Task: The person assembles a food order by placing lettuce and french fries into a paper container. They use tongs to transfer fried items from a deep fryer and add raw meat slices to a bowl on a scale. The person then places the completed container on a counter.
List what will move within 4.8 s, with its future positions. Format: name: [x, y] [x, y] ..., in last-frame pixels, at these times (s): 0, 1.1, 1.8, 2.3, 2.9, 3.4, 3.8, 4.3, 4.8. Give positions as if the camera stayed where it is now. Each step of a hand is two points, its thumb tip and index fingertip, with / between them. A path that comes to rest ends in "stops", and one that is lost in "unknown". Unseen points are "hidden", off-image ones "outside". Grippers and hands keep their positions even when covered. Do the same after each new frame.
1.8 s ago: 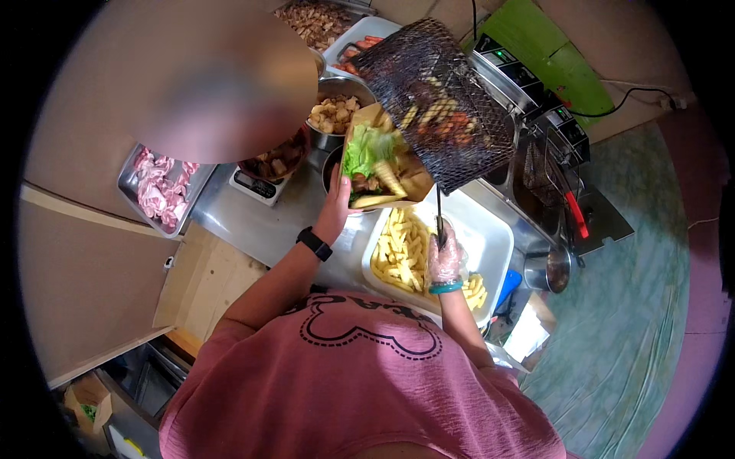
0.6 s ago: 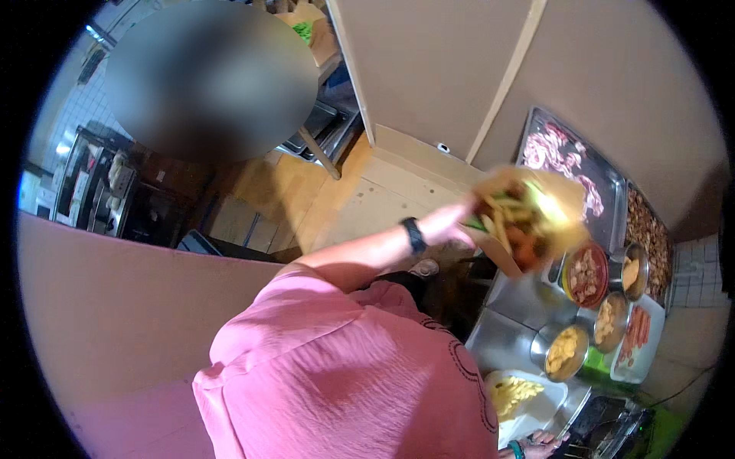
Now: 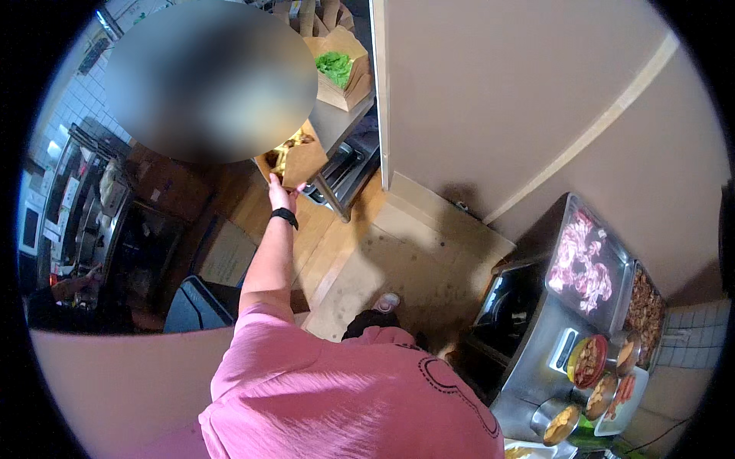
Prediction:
brown paper food container: [292, 156] [91, 240] stops
red and yellow bowl: [588, 360] [588, 360] [595, 356] [611, 455] outside [607, 358] [590, 349] stops
portion of brown meat chunks: [589, 360] [589, 360] [593, 356] [612, 452] outside outside outside outside hidden
left hand: [270, 172]/[280, 169] [570, 345]/[563, 334] [580, 337]/[577, 336] [614, 440]/[623, 432] [602, 456]/[620, 455] [587, 343]/[593, 336] [580, 336]/[573, 333] [566, 332]/[556, 330] [520, 335]/[509, 340]
right hand: [565, 453]/[565, 448] outside outside outside outside outside outside outside outside

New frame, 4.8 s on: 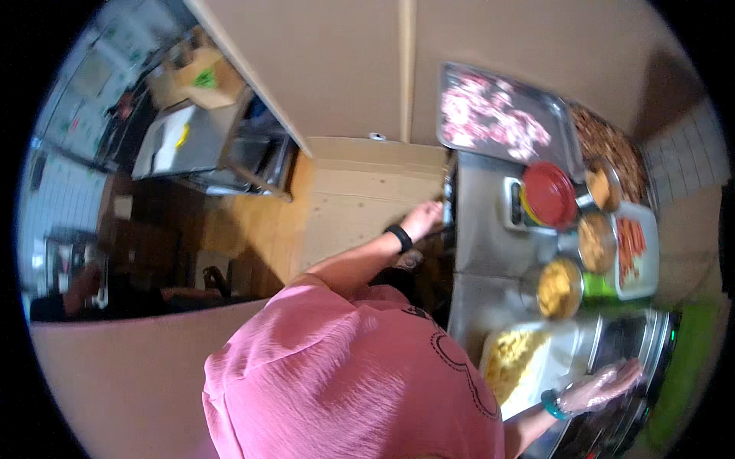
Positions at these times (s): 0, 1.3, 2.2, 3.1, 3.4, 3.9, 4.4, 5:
left hand: [444, 205]/[441, 217] [220, 217]/[226, 220] [171, 263]/[178, 264] [146, 270]/[151, 273] [142, 266]/[147, 268] [136, 277]/[140, 280] [139, 284]/[143, 287] [135, 284]/[139, 287]
right hand: [617, 367]/[639, 368] [256, 165]/[256, 165] [143, 212]/[144, 214] [129, 223]/[132, 224] [127, 222]/[129, 223] [124, 235]/[127, 235] [122, 245]/[126, 244] [123, 244]/[126, 244]

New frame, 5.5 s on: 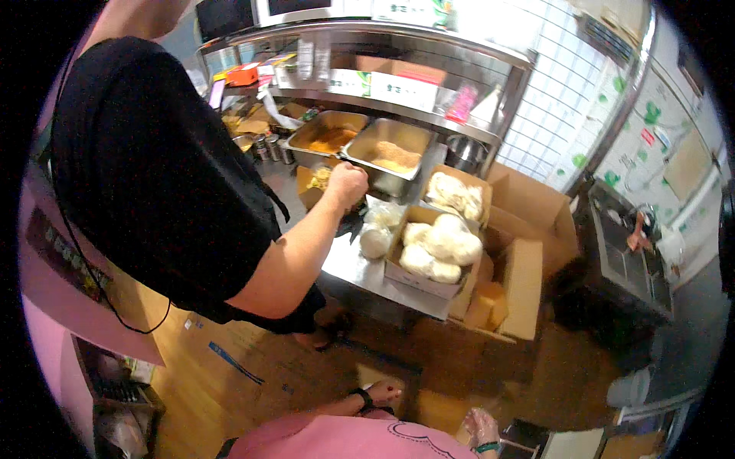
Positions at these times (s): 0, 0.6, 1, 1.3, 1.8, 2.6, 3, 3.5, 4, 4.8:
left hand: [402, 392]/[392, 398] [455, 447]/[447, 445] outside outside unknown
right hand: [476, 412]/[473, 412] outside outside outside unknown

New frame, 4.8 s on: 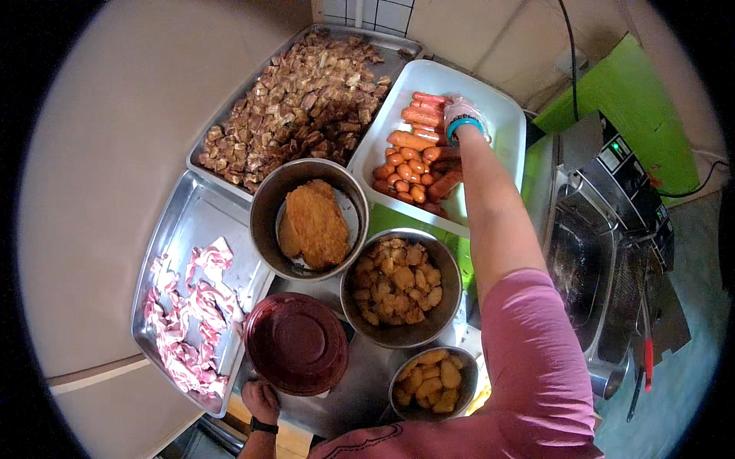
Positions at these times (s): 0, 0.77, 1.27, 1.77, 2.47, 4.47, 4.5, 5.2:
portion of brown meat chunks: [567, 284] [567, 284] [567, 284] [559, 306] [560, 284] stops
red sausage: [442, 106] [583, 222] [577, 261] [567, 305] hidden hidden hidden hidden
handful of french fries: hidden hidden hidden hidden [482, 393] [585, 376] [588, 362] hidden
left hand: [265, 383]/[265, 383] [267, 380]/[266, 378] [266, 374]/[266, 371] stops
right hand: [453, 106]/[453, 101] [611, 226]/[614, 222] [597, 326]/[603, 315] [565, 380]/[556, 371] [460, 400]/[475, 372] [604, 347]/[605, 335] [609, 336]/[608, 324] [371, 217]/[384, 187]

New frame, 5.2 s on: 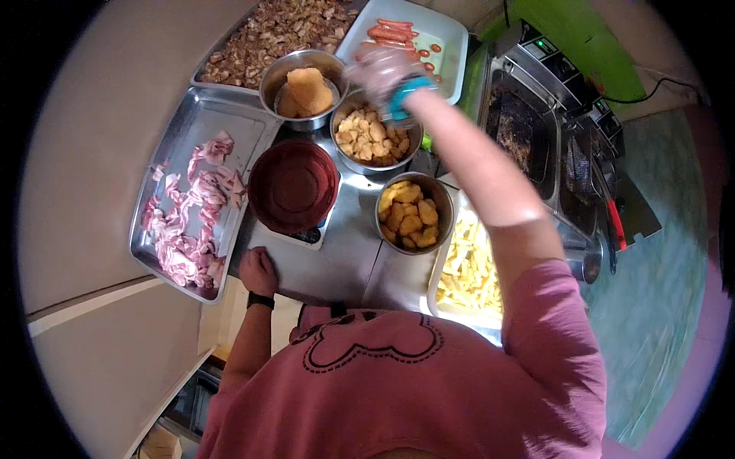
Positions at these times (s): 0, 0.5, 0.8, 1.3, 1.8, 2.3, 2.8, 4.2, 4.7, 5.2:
breaded cutlet: [308, 90] [310, 88] [382, 46] [602, 177] stops
red-handled metal tongs: [611, 212] [611, 212] [611, 212] [616, 213] [621, 213] [609, 300] [593, 276] [579, 300] [572, 311] [572, 311]
left hand: [263, 251]/[263, 249] [263, 250]/[262, 249] [260, 251]/[259, 250] [261, 249]/[260, 249] [258, 249]/[257, 249] [261, 248]/[260, 244] [257, 243]/[254, 243] [253, 243]/[249, 241] [252, 248]/[247, 247] [246, 255]/[242, 258]
right hand: [353, 72]/[360, 59] [325, 85]/[331, 77] [406, 68]/[409, 61] [615, 186]/[620, 191] [617, 227]/[627, 230] [598, 334]/[601, 334] [587, 298]/[589, 304] [582, 304]/[588, 305] [619, 207]/[627, 199] [613, 122]/[613, 124]

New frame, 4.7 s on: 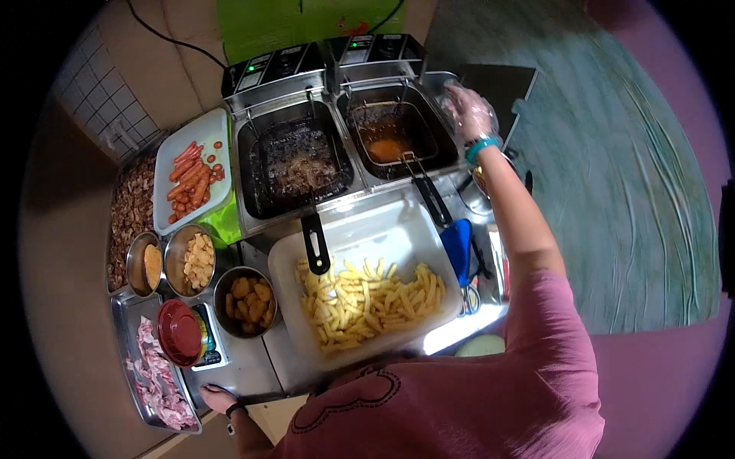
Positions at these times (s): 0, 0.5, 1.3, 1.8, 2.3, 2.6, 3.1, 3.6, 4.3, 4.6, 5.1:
handful of raw meat slices: [150, 344] [150, 344] [150, 344] [150, 344] [150, 344] [164, 341] [156, 358] [148, 374] [147, 365] [156, 376] [143, 370]
left hand: [207, 386]/[206, 386] [210, 392]/[211, 395] [213, 387]/[212, 386] [216, 381]/[214, 380] [215, 379]/[213, 377] [222, 378]/[219, 376] stops
right hand: [453, 104]/[451, 88] [394, 38]/[402, 39] [335, 220]/[339, 228] [314, 211]/[313, 177] [154, 364]/[132, 343] [157, 346]/[147, 328] [165, 362]/[157, 362] [159, 382]/[155, 388] [150, 362]/[138, 368] [166, 384]/[154, 379] [144, 376]/[142, 376]

